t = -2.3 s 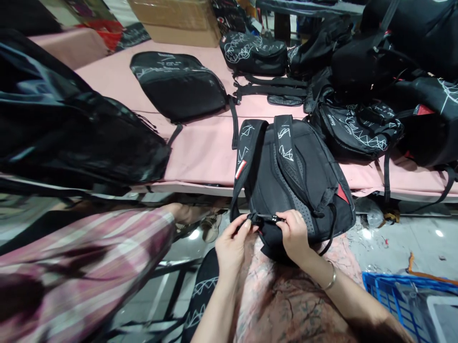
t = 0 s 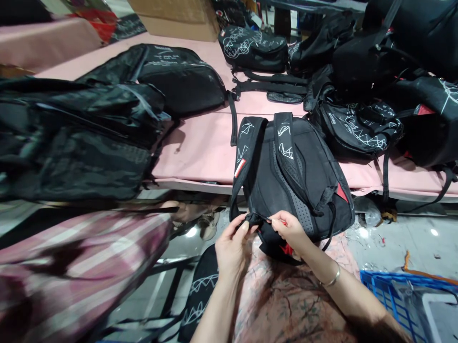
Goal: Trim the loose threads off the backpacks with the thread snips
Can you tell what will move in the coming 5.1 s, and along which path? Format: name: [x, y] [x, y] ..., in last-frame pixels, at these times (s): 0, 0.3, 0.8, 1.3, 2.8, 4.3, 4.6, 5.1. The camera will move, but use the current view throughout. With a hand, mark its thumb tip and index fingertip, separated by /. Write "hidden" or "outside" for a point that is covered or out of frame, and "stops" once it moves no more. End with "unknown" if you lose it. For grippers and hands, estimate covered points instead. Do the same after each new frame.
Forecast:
red-handled thread snips: [275, 221] [275, 221] [275, 223] [263, 216] [273, 210] [259, 254] [259, 256] [261, 250]
left hand: [250, 222]/[246, 216] [251, 222]/[248, 216] [250, 223]/[247, 217] [244, 224]/[239, 215] [258, 235]/[257, 225] [244, 280]/[251, 259] [243, 278]/[248, 256] [244, 275]/[250, 261]
right hand: [272, 221]/[271, 224] [272, 222]/[269, 224] [269, 222]/[269, 226] [249, 219]/[253, 217] [263, 216]/[267, 215] [262, 256]/[259, 257] [264, 258]/[259, 255] [266, 256]/[261, 251]

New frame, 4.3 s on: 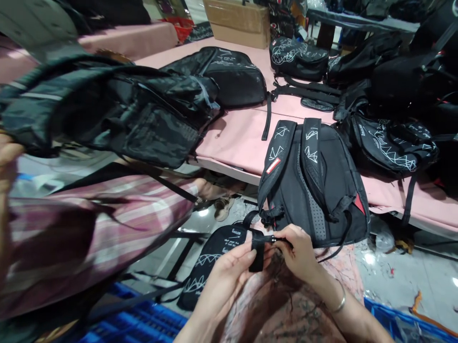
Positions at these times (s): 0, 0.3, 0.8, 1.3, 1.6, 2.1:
red-handled thread snips: [273, 239] [273, 240] [276, 236] [301, 223] [298, 230] [284, 234]
left hand: [260, 255]/[266, 240] [259, 253]/[264, 237] [260, 251]/[265, 242] [269, 247]/[270, 240] [278, 248]/[279, 239] [273, 242]/[273, 235]
right hand: [276, 241]/[272, 241] [278, 243]/[273, 240] [279, 242]/[276, 237] [290, 225]/[296, 235] [290, 226]/[289, 227] [294, 235]/[286, 234]

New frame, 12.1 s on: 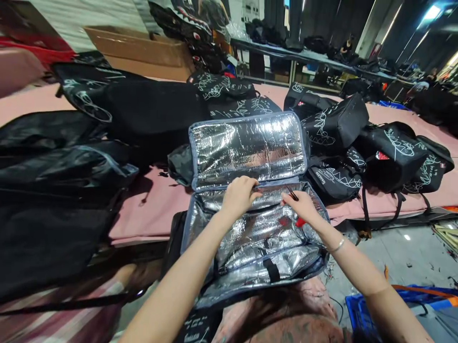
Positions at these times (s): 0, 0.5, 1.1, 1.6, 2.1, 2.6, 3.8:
red-handled thread snips: [293, 196] [291, 214] [282, 211] [278, 199] [280, 202] [266, 204] [272, 196]
foil-lined insulated backpack: [254, 210] [246, 230] [242, 231] [243, 232] [241, 232] [238, 234] [235, 235]
left hand: [260, 190]/[258, 186] [256, 221]/[261, 219] [244, 209]/[249, 207] [256, 205]/[259, 207] [248, 200]/[252, 204] [248, 201]/[251, 206] [252, 213]/[254, 219]
right hand: [282, 195]/[284, 207] [279, 208]/[275, 220] [281, 215]/[282, 208] [286, 198]/[281, 198] [275, 202]/[282, 202] [263, 204]/[271, 205] [277, 196]/[275, 192]

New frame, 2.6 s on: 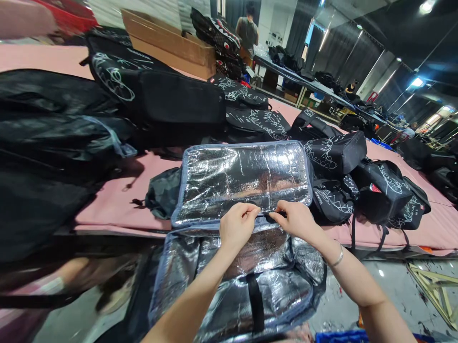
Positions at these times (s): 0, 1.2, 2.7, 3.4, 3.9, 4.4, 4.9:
red-handled thread snips: [273, 214] [279, 207] [293, 211] [289, 206] [287, 205] [277, 206] [279, 201]
left hand: [257, 208]/[258, 213] [260, 221]/[260, 228] [272, 212]/[271, 217] [268, 211]/[268, 216] [269, 212]/[268, 217] [253, 211]/[253, 216] [228, 213]/[228, 231]
right hand: [272, 214]/[278, 216] [285, 208]/[282, 204] [278, 205]/[283, 208] [291, 205]/[290, 203] [288, 206]/[287, 203] [280, 206]/[280, 203] [275, 203]/[274, 198]

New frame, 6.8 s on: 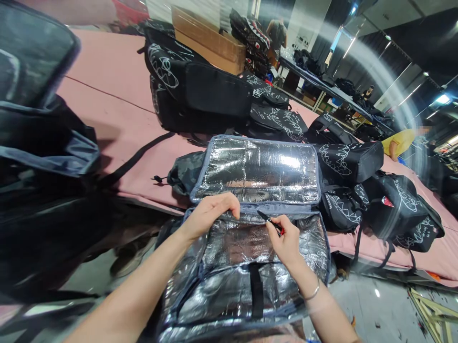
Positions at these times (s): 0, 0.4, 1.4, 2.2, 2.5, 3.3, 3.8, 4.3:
red-handled thread snips: [270, 222] [261, 221] [281, 210] [290, 209] [288, 208] [282, 205] [279, 207] [278, 207]
left hand: [239, 201]/[239, 218] [244, 208]/[245, 210] [251, 222]/[252, 218] [266, 220]/[266, 222] [267, 219]/[266, 222] [262, 201]/[263, 206] stops
right hand: [270, 225]/[270, 226] [259, 224]/[261, 225] [284, 213]/[280, 208] [292, 212]/[288, 206] [284, 211]/[279, 208] [288, 206]/[282, 201] [284, 207]/[282, 204] [284, 206]/[282, 203]

